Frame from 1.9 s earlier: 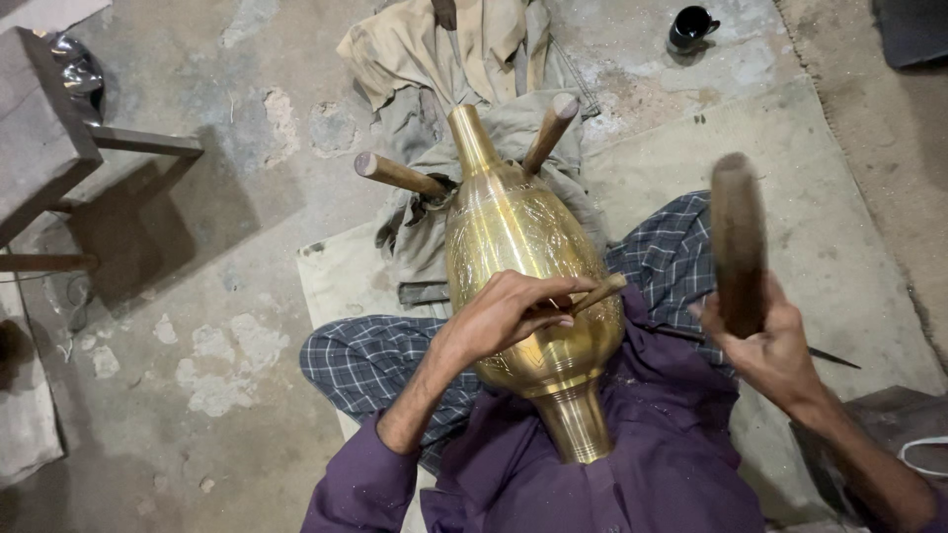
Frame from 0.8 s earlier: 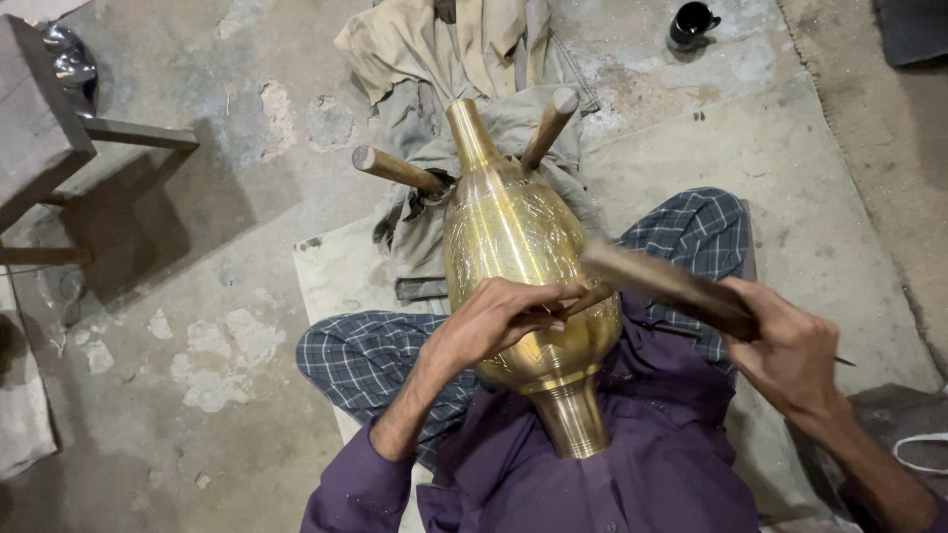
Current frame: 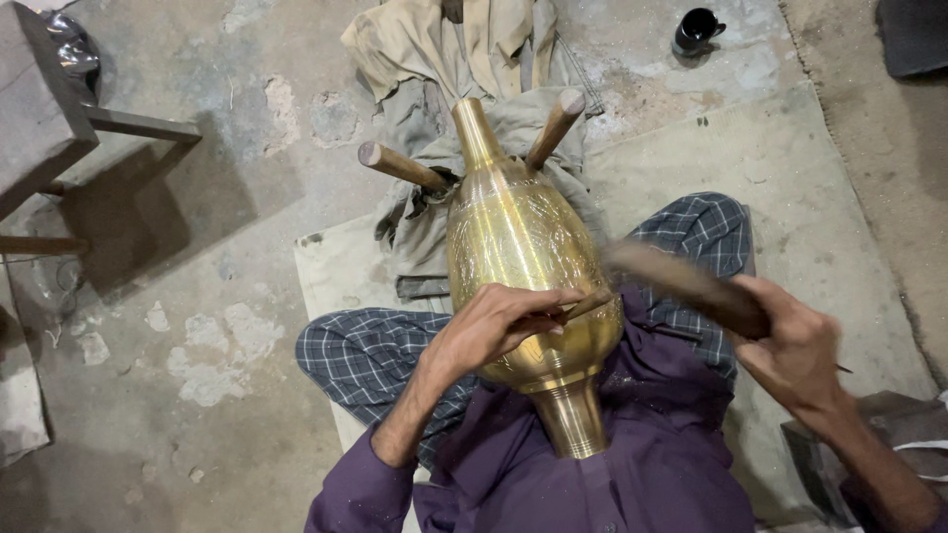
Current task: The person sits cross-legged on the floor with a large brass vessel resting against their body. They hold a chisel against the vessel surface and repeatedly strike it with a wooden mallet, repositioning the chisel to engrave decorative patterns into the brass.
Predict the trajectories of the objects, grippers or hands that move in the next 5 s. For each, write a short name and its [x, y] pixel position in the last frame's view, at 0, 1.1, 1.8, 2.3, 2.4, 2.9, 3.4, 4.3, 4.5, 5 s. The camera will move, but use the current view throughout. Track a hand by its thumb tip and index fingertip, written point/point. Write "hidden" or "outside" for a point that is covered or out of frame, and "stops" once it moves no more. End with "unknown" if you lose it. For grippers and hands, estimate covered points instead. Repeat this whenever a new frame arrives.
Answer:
wooden mallet stick: [696, 290] [732, 269] [708, 269] [680, 272] [680, 272] [679, 267] [681, 263] [754, 240] [717, 254] [738, 255]
small engraving chisel: [587, 306] [575, 312] [564, 306] [572, 262] [577, 262] [586, 267] [591, 274] [595, 281] [593, 276] [592, 289]
left hand: [551, 329]/[579, 291] [546, 333]/[567, 302] [550, 337]/[560, 293] [565, 297]/[569, 245] [569, 296]/[577, 245] [574, 299]/[583, 250] [577, 302]/[590, 257] [577, 313]/[596, 268] [576, 308]/[594, 263] [571, 317]/[592, 276]
right hand: [715, 319]/[725, 288] [720, 313]/[728, 276] [725, 311]/[718, 267] [714, 326]/[716, 273] [717, 331]/[714, 277] [720, 318]/[719, 260] [728, 313]/[726, 257] [714, 311]/[727, 275] [717, 315]/[727, 266] [719, 318]/[724, 293]

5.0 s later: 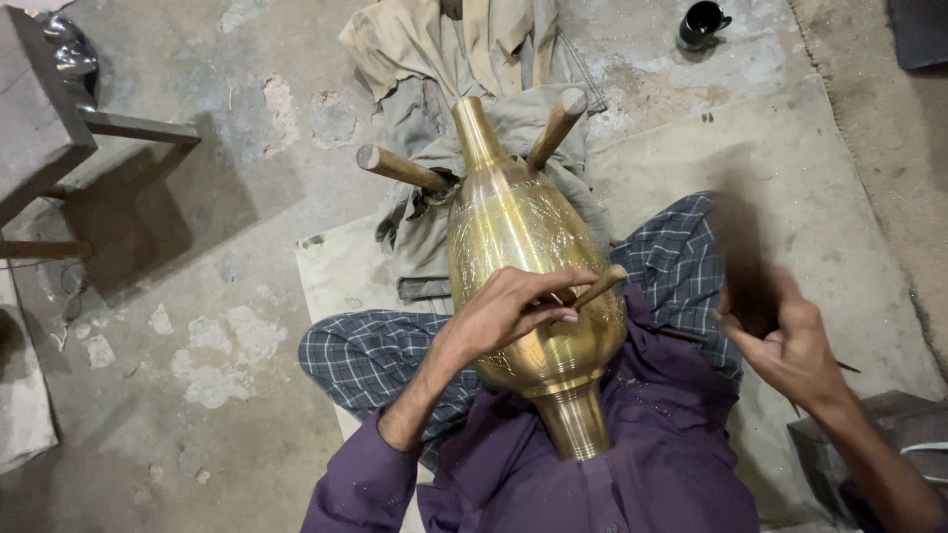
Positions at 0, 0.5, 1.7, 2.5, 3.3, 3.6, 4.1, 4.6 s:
wooden mallet stick: [744, 255] [724, 267] [710, 280] [756, 266] [691, 302] [705, 293] [697, 288] [689, 281]
small engraving chisel: [595, 290] [595, 284] [597, 297] [594, 304] [588, 310] [583, 314] [582, 310] [573, 308]
left hand: [574, 319]/[595, 277] [574, 317]/[595, 273] [570, 324]/[597, 284] [564, 327]/[592, 286] [554, 332]/[584, 290] [552, 333]/[583, 296] [552, 335]/[580, 293] [554, 334]/[571, 294]
right hand: [724, 318]/[729, 293] [736, 323]/[744, 270] [730, 316]/[730, 285] [733, 327]/[732, 287] [738, 329]/[747, 292] [740, 322]/[748, 288] [745, 319]/[747, 281] [743, 313]/[737, 273]

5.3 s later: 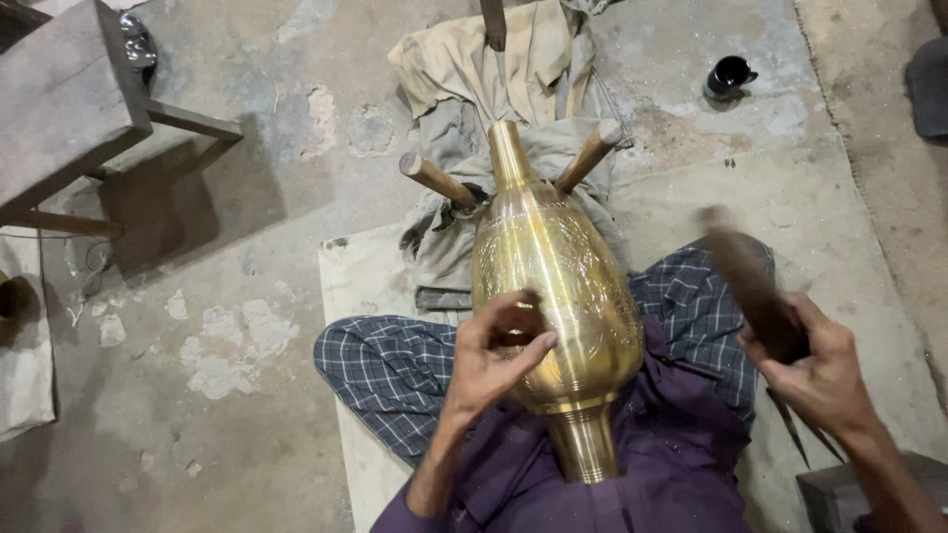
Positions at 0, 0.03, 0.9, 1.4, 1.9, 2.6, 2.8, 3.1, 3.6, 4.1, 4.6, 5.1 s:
wooden mallet stick: [755, 289] [770, 287] [780, 319] [776, 325] [740, 344] [740, 327] [715, 309] [673, 275] [709, 292] [695, 299] [734, 314] [709, 319]
small engraving chisel: [530, 315] [521, 310] hidden hidden [488, 290] [545, 260] [563, 262] [581, 265] [611, 288] [623, 295] [630, 306] [629, 307]
right hand: [748, 345]/[751, 306] [743, 346]/[751, 311] [693, 341]/[714, 334] [688, 349]/[710, 339] [672, 358]/[690, 352] [668, 355]/[686, 345] [657, 347]/[668, 337] [667, 345]/[675, 314] [672, 352]/[679, 337] [684, 358]/[701, 328] [715, 353]/[730, 335] [715, 357]/[726, 329]

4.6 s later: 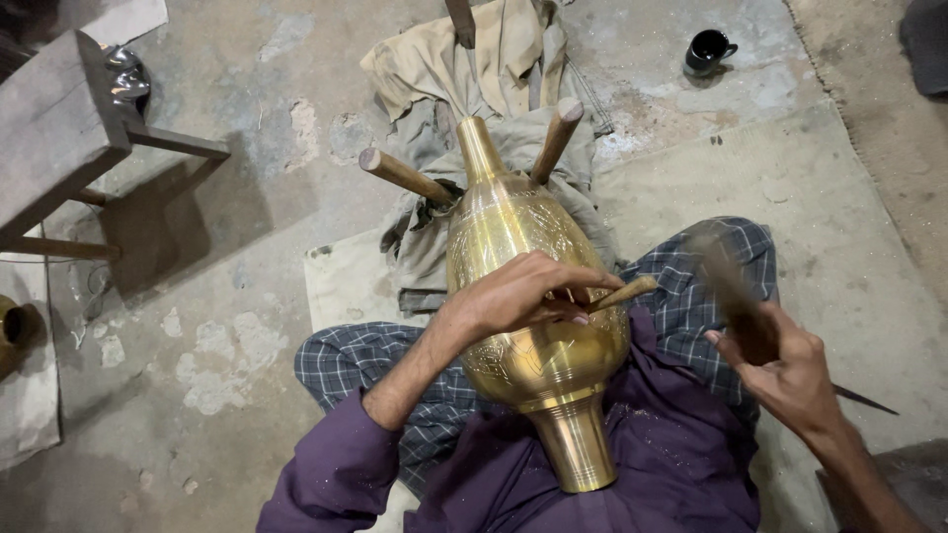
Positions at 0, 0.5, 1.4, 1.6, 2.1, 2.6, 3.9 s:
wooden mallet stick: [736, 301] [709, 308] [719, 309] [740, 300] [750, 290] [714, 252] [669, 196]
small engraving chisel: [618, 296] [617, 298] [617, 294] [614, 288] [608, 287] [585, 276] [535, 273]
left hand: [583, 315]/[620, 284] [580, 313]/[620, 283] [580, 318]/[618, 281] [580, 317]/[611, 270] [578, 317]/[607, 267] [574, 306]/[582, 255] [547, 300]/[524, 261]
right hand: [718, 343]/[734, 323] [719, 348]/[729, 318] [729, 344]/[743, 317] [729, 339]/[743, 315] [744, 336]/[757, 304] [754, 298]/[745, 236] [717, 189]/[643, 167]

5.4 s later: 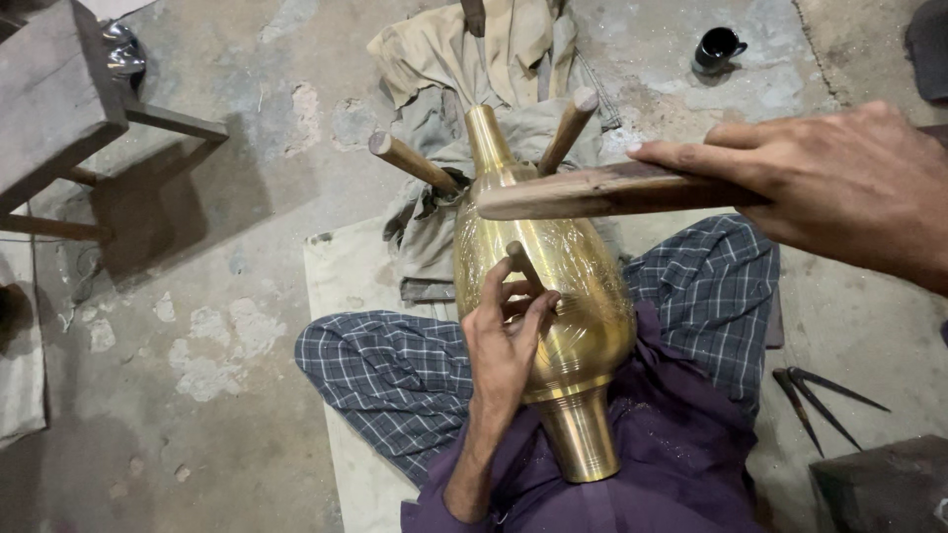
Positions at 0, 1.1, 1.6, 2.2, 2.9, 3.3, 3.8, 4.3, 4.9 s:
wooden mallet stick: [681, 187] [730, 212] [693, 286] [722, 297] [709, 294] [773, 250] [731, 249] [720, 244] [659, 148]
small engraving chisel: [529, 272] [579, 266] [594, 276] [610, 291] [613, 289] [607, 281] [596, 275] [587, 274] [536, 269]
left hand: [547, 294]/[517, 253] [570, 303]/[575, 251] [573, 307]/[593, 260] [576, 315]/[614, 270] [577, 314]/[613, 269] [578, 310]/[604, 265] [575, 307]/[595, 255] [573, 308]/[587, 255] [549, 297]/[527, 256]
right hand: [739, 184]/[663, 158] [748, 270]/[725, 197] [728, 337]/[718, 274] [737, 330]/[752, 291] [747, 335]/[749, 284] [747, 315]/[751, 275] [766, 302]/[762, 242] [766, 280]/[760, 223] [706, 201]/[667, 128]

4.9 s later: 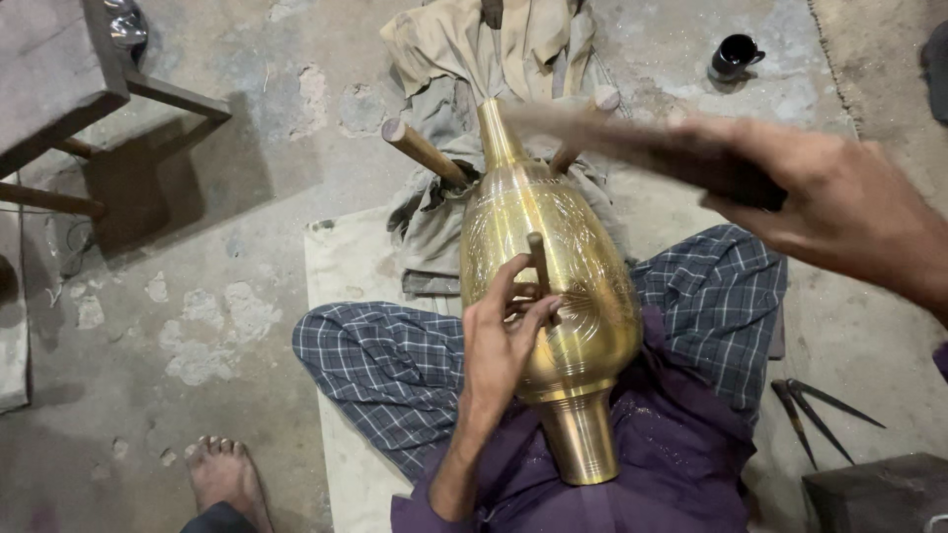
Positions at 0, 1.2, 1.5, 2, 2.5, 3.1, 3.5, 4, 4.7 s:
wooden mallet stick: [674, 152] [610, 176] [640, 189] [643, 192] [683, 201] [608, 174] [675, 193] [644, 172] [658, 189]
small engraving chisel: [541, 268] [514, 292] [513, 297] [510, 298] [516, 291] [514, 291] [526, 283] [529, 281] [547, 275]
left hand: [553, 296]/[533, 254] [536, 312]/[499, 271] [537, 313]/[497, 273] [535, 312]/[499, 281] [535, 307]/[499, 268] [534, 307]/[502, 274] [543, 306]/[515, 268] [543, 307]/[517, 261] [554, 307]/[540, 262]
right hand: [717, 208]/[684, 132] [661, 204]/[595, 135] [682, 189]/[602, 163] [677, 186]/[592, 160] [725, 195]/[648, 183] [685, 184]/[614, 160] [710, 185]/[639, 164] [720, 209]/[663, 155] [709, 221]/[670, 169]

